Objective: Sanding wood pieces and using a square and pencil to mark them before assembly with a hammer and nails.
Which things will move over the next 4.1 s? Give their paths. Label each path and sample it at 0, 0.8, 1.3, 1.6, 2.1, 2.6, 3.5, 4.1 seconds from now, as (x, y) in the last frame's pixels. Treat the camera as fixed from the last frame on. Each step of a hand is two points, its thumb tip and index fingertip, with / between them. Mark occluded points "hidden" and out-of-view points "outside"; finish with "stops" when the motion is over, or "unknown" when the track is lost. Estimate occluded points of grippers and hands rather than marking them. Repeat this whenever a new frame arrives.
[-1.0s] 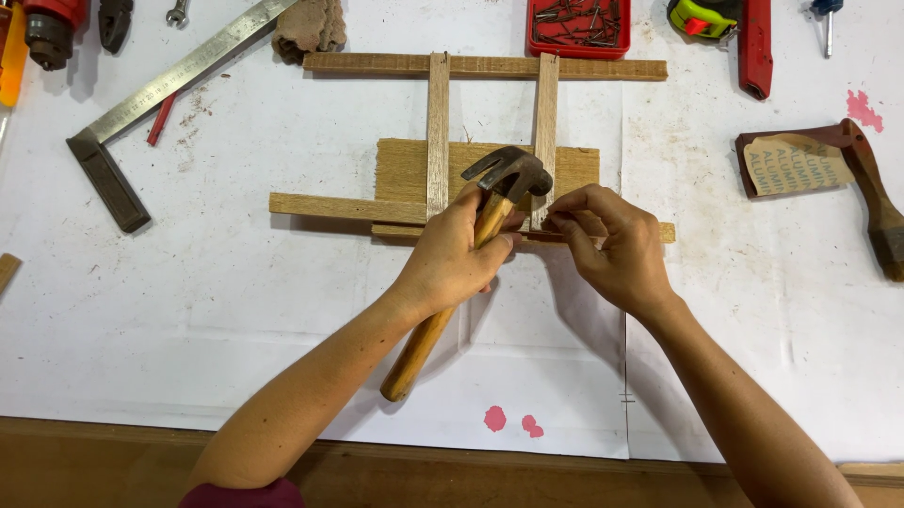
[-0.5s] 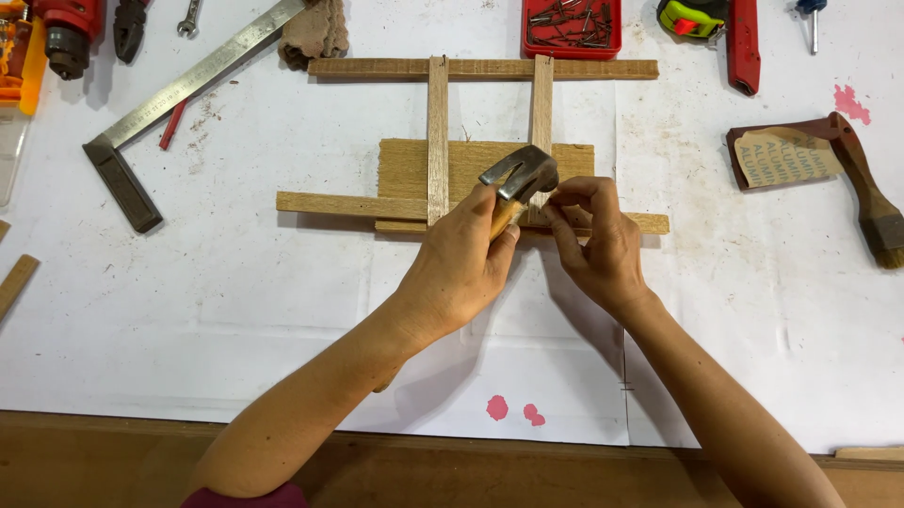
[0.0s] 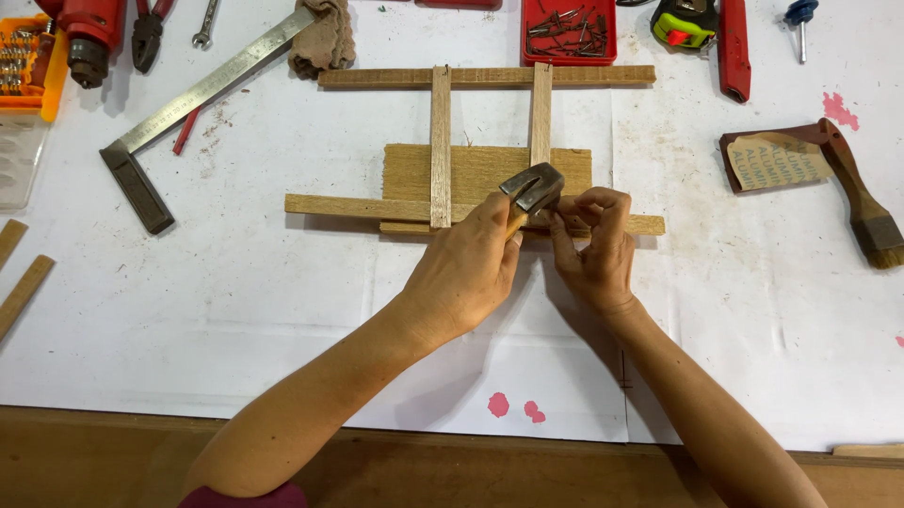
claw hammer with wooden handle: (517, 214) (526, 210) (517, 213) (518, 212) (524, 206) (524, 206) (491, 196) (521, 218)
left hand: (515, 240)/(503, 212) (522, 232)/(512, 201) (511, 236)/(500, 212) (513, 237)/(500, 217) (523, 229)/(511, 200) (521, 228)/(510, 203) (482, 225)/(482, 188) (535, 236)/(511, 217)
right hand: (554, 214)/(583, 200) (555, 216)/(583, 205) (554, 218)/(580, 191) (554, 219)/(586, 177) (559, 214)/(592, 182) (562, 212)/(593, 184) (548, 226)/(543, 200) (551, 224)/(556, 209)

